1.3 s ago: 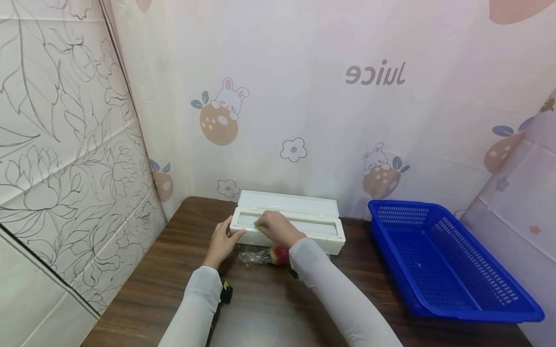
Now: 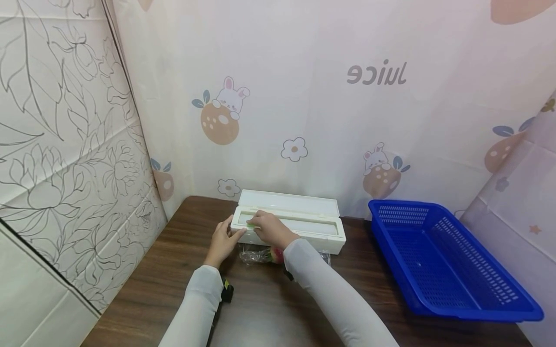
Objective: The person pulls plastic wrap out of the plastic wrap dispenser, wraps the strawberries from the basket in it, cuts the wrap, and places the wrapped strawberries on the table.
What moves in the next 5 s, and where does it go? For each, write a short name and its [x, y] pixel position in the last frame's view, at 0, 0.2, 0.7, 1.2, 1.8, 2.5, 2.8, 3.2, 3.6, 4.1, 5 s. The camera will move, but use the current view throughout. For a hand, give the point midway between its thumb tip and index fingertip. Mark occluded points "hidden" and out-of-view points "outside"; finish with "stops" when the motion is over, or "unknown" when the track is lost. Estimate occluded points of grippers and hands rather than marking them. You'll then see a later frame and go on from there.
red strawberry in clear plastic wrap: [275, 255] [275, 255] [275, 255] [275, 255] [275, 255] [275, 255] [275, 255] [275, 255] [275, 255] [275, 255] [289, 261]
small green slide cutter: [251, 225] [250, 224] [246, 223] [242, 223] [239, 223] stops
left hand: [246, 222] [247, 222] [246, 222] [246, 222] [246, 222] [245, 223] [245, 223] [247, 225] [245, 222] [256, 229] [289, 250]
right hand: [258, 226] [257, 226] [253, 224] [249, 224] [247, 223] [242, 222] [244, 222] [244, 221] [255, 221] [282, 224] [297, 253]

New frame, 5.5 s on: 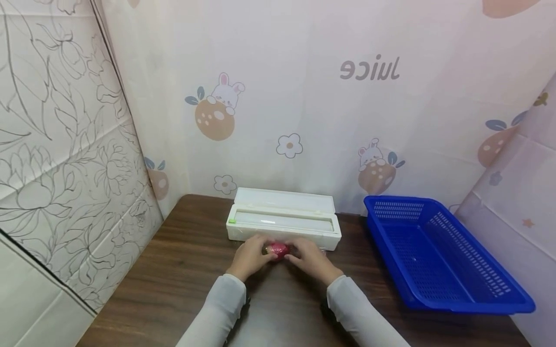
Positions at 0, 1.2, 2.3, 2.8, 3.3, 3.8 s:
red strawberry in clear plastic wrap: [278, 251] [281, 265] stops
left hand: [284, 250] [286, 264] [269, 261] [271, 258] [287, 270] [289, 265]
right hand: [293, 252] [300, 266] [290, 272] [290, 269] [290, 267] [293, 264]

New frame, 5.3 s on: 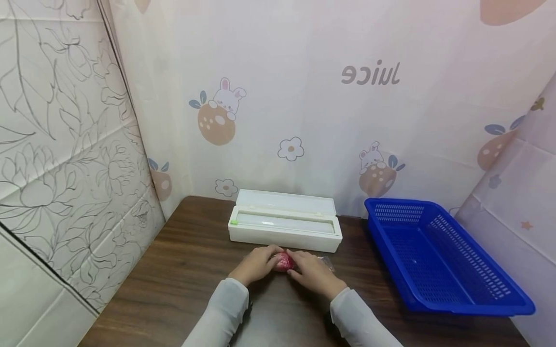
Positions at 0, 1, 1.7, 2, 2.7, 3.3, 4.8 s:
red strawberry in clear plastic wrap: [282, 262] [284, 266] [285, 267] [288, 253] [292, 241] stops
left hand: [291, 256] [292, 268] [293, 266] [295, 254] [295, 240] [298, 237] [294, 239]
right hand: [295, 263] [296, 266] [297, 269] [304, 257] [308, 253] [302, 252] [308, 255]

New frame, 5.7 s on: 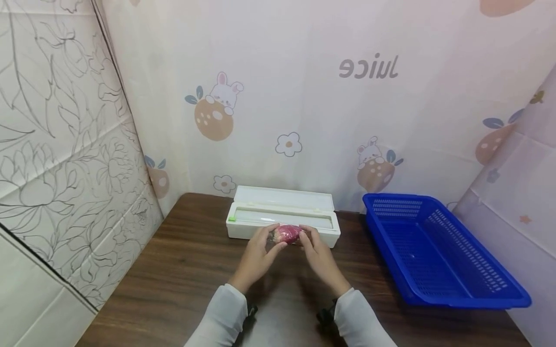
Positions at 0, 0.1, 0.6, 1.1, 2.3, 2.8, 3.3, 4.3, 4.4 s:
left hand: [292, 235] [293, 236] [294, 237] [289, 232] [287, 241] [289, 246] [297, 238] [289, 240] [289, 240]

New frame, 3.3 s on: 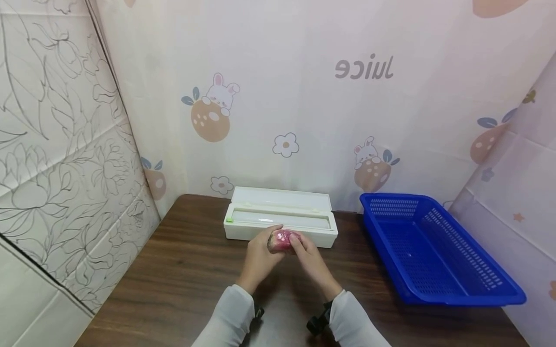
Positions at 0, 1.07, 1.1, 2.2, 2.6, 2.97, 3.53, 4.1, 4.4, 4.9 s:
red strawberry in clear plastic wrap: [281, 240] [282, 239] [283, 239] [278, 244] [277, 247] [276, 245] [279, 248] [280, 249] [281, 250] [282, 255]
left hand: [294, 238] [287, 240] [286, 241] [287, 247] [286, 250] [285, 251] [286, 250] [290, 252] [289, 251] [287, 257]
right hand: [297, 235] [299, 238] [299, 238] [296, 245] [293, 244] [292, 244] [292, 252] [292, 250] [294, 251] [295, 253]

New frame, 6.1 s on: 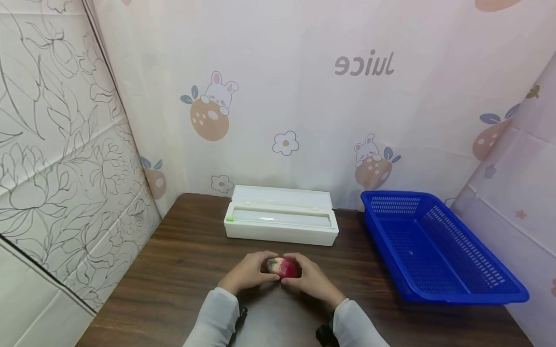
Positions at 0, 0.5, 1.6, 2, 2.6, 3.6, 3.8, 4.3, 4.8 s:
right hand: [290, 270] [292, 268] [294, 273] [293, 271] [293, 266] [297, 263] stops

